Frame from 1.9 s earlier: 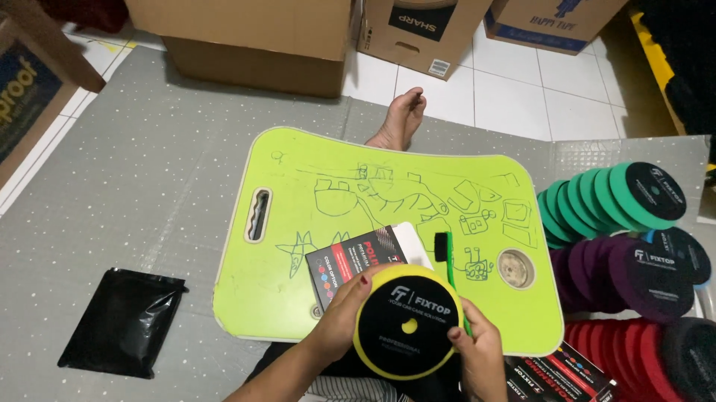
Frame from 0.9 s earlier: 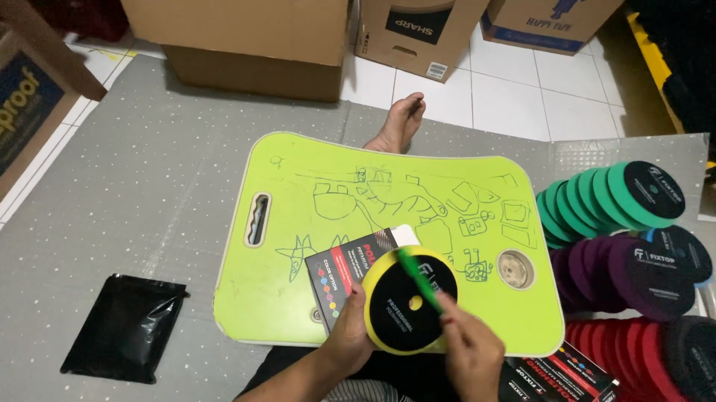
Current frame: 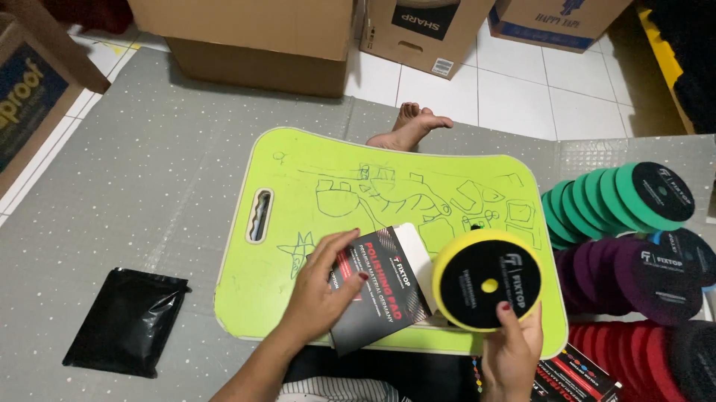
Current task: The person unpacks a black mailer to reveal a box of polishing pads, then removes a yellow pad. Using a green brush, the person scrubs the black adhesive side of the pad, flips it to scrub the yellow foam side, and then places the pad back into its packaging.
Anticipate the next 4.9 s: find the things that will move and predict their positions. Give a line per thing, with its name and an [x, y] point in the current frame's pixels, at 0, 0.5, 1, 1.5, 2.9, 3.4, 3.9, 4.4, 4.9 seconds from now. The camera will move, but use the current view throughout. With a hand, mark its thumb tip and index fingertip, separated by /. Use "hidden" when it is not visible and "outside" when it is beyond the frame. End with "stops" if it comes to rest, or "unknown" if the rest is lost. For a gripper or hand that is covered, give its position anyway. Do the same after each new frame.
yellow polishing pad with black backing: [487, 281] [441, 292] [556, 297] [518, 310] [474, 350] [459, 372] [483, 370] [455, 384] [436, 388]
green brush with black bristles: [469, 267] [491, 260] stops
black and red polishing pad box: [375, 288] [362, 350] [418, 273] [409, 329] outside outside outside outside outside
left hand: [360, 274]/[359, 231] [370, 305]/[357, 271] [377, 281]/[379, 263] [385, 288]/[383, 260] [373, 358]/[393, 358] [372, 381]/[397, 352] [369, 377]/[384, 356] [371, 380]/[387, 357] [369, 373]/[383, 351]
right hand: [500, 307]/[518, 274] [467, 308]/[459, 285] [573, 330]/[592, 283] [536, 353]/[598, 325] [501, 380]/[553, 335] outside/[548, 356] outside/[562, 360] outside/[512, 353] outside/[486, 355]

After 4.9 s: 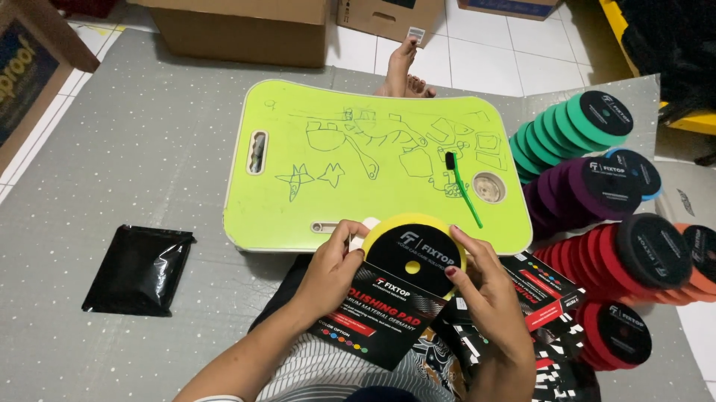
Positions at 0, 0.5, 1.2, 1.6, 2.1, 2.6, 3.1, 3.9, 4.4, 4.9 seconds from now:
left hand: [358, 253]/[368, 238] [370, 261]/[379, 244] [369, 264]/[375, 243] [373, 273]/[379, 223] [376, 291]/[385, 261] [376, 287]/[381, 257] [372, 252]/[375, 245] [371, 257]/[374, 232] stops
right hand: [452, 273]/[450, 230] [457, 276]/[458, 241] [449, 275]/[452, 242] [451, 279]/[452, 242] [453, 276]/[452, 240] [454, 262]/[449, 235] [450, 257]/[447, 227] [452, 260]/[445, 234] stops

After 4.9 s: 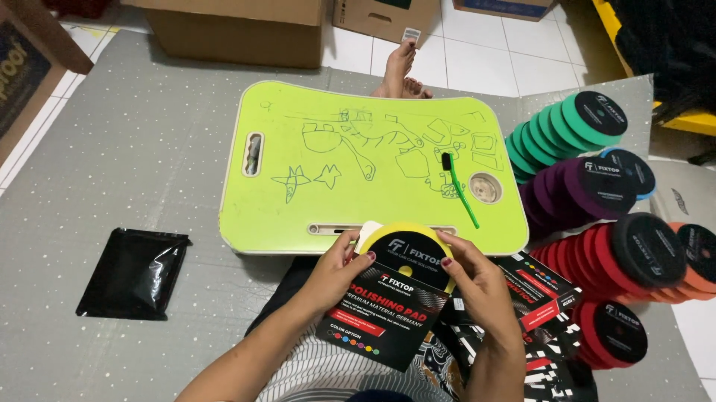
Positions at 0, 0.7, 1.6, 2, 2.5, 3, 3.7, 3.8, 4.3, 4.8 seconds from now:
yellow polishing pad with black backing: [406, 259] [401, 267] [384, 288] [398, 229] [369, 163] hidden hidden hidden hidden hidden
black and red polishing pad box: [383, 313] [383, 313] [395, 313] [413, 236] [390, 164] [418, 194] [407, 157] [401, 153] [401, 161] [398, 169]
left hand: [369, 257]/[369, 235] [369, 258]/[375, 241] [380, 299]/[392, 260] [369, 249]/[375, 193] [361, 179]/[368, 136] [374, 188]/[375, 153] [400, 155]/[403, 117] [388, 159]/[380, 110] [363, 146]/[354, 130] [364, 147]/[368, 140]
right hand: [445, 264]/[440, 236] [433, 287]/[423, 258] [400, 314]/[399, 297] [473, 257]/[490, 244] [377, 177]/[385, 161] [436, 222]/[432, 206] [440, 190]/[444, 175] [435, 179]/[426, 175] [433, 183]/[439, 177] [432, 194]/[433, 178]

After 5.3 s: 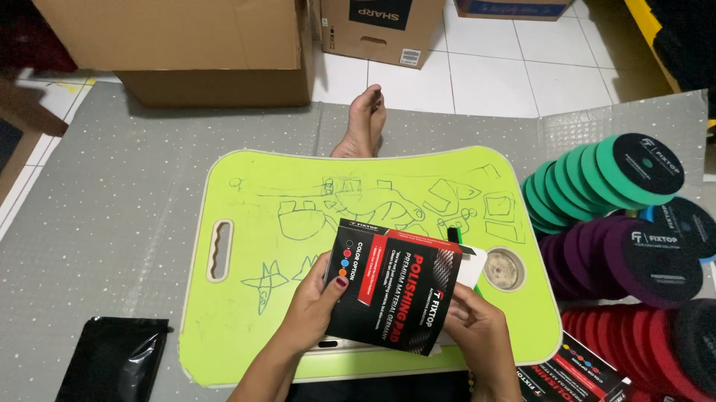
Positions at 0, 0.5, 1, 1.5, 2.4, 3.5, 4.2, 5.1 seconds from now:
yellow polishing pad with black backing: hidden hidden hidden hidden [428, 294] [390, 313] [388, 299] hidden
black and red polishing pad box: [394, 288] [400, 290] [407, 293] [400, 282] [399, 294] [407, 311] [396, 299] [376, 312]
left hand: [347, 278]/[354, 250] [352, 283]/[358, 254] [359, 285]/[364, 256] [350, 280]/[356, 250] [357, 323]/[363, 288] [379, 331]/[357, 296] [368, 310]/[341, 289] [322, 309]/[333, 287]
right hand: [436, 316]/[437, 284] [438, 316]/[446, 273] [457, 321]/[456, 285] [453, 307]/[454, 284] [435, 334]/[528, 285] [410, 333]/[439, 316] [423, 317]/[443, 305] [443, 335]/[440, 324]

